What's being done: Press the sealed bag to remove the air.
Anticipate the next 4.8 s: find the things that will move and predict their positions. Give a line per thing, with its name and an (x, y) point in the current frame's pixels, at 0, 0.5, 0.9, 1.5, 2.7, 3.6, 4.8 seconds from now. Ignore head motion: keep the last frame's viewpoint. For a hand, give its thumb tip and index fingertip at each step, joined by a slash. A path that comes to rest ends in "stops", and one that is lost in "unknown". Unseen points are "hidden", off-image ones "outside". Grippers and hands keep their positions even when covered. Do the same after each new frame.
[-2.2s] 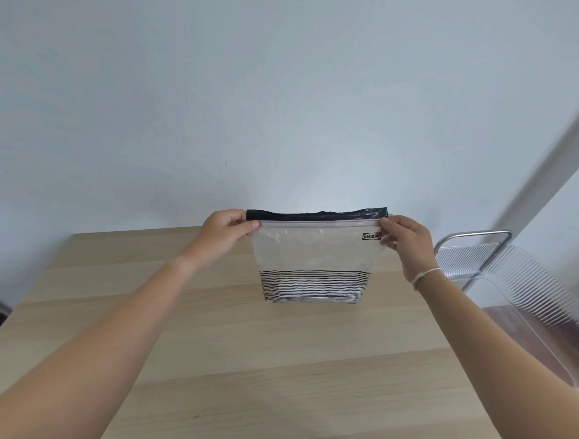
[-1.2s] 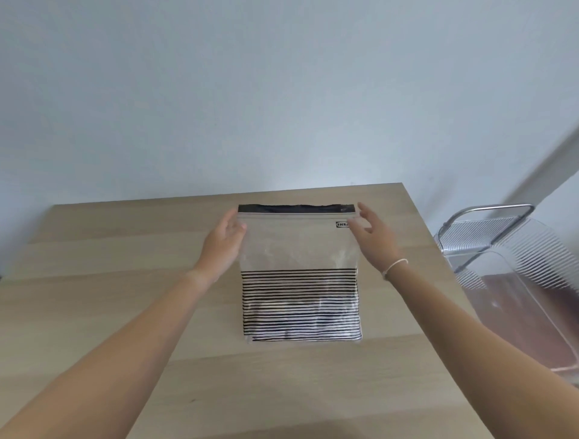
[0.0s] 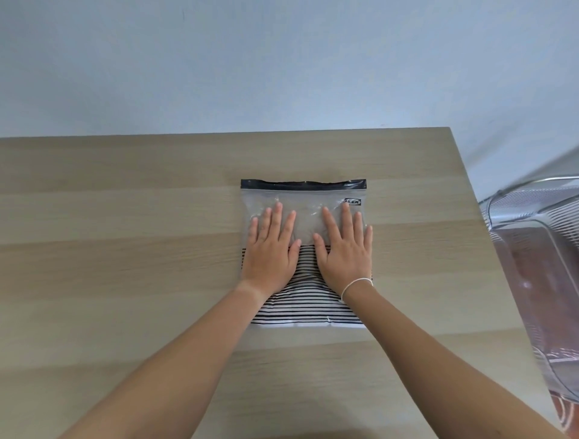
left hand: (296, 239)/(289, 209) (297, 237)/(291, 208) (297, 236)/(292, 208) (299, 236)/(294, 208) (299, 234)/(294, 205) stops

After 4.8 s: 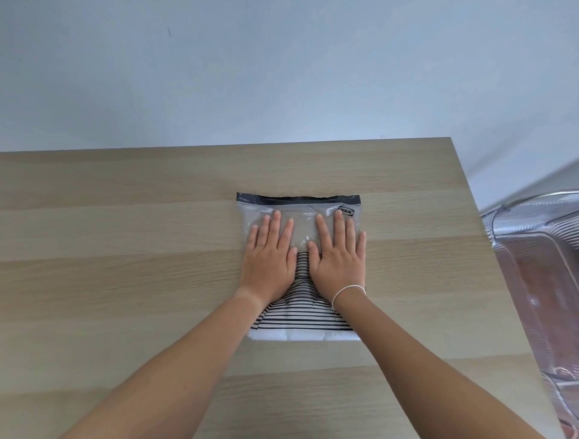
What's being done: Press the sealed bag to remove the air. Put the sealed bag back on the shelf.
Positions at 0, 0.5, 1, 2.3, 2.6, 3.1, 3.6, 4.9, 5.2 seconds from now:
clear zip bag with black stripes: (302, 262) (303, 271) (303, 268) (303, 268) (302, 268) (301, 273) (299, 279) (408, 279) (531, 271)
left hand: (292, 247)/(288, 216) (293, 257)/(285, 225) (286, 227)/(285, 203) (292, 235)/(286, 207) (293, 236)/(285, 207) (285, 248)/(276, 214) (283, 255)/(272, 219) (356, 265)/(342, 234) (479, 254)/(462, 225)
right hand: (311, 242)/(322, 213) (312, 254)/(322, 223) (312, 236)/(326, 206) (309, 232)/(319, 206) (308, 232)/(319, 207) (318, 240)/(328, 210) (321, 248)/(333, 219) (485, 313)/(484, 285) outside

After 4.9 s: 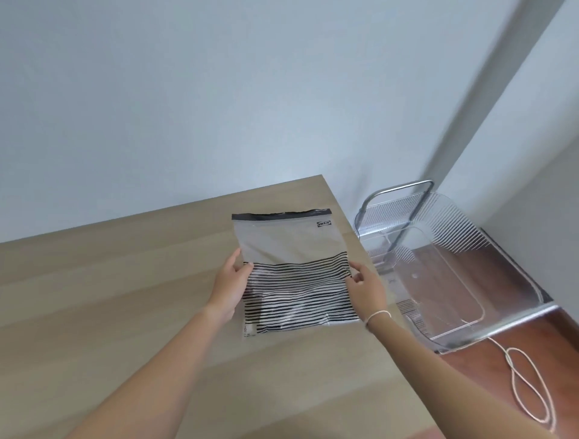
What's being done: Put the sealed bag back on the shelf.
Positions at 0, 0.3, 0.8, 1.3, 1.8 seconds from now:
clear zip bag with black stripes: (295, 268) (373, 242) (426, 249) (421, 268) (419, 265)
left hand: (250, 263)/(241, 246) (331, 237)/(321, 223) (391, 248)/(398, 236) (400, 271)/(380, 254) (399, 262)/(388, 245)
right hand: (349, 278)/(347, 260) (432, 247)/(426, 232) (479, 250)/(469, 239) (467, 270)/(458, 263) (449, 261)/(445, 253)

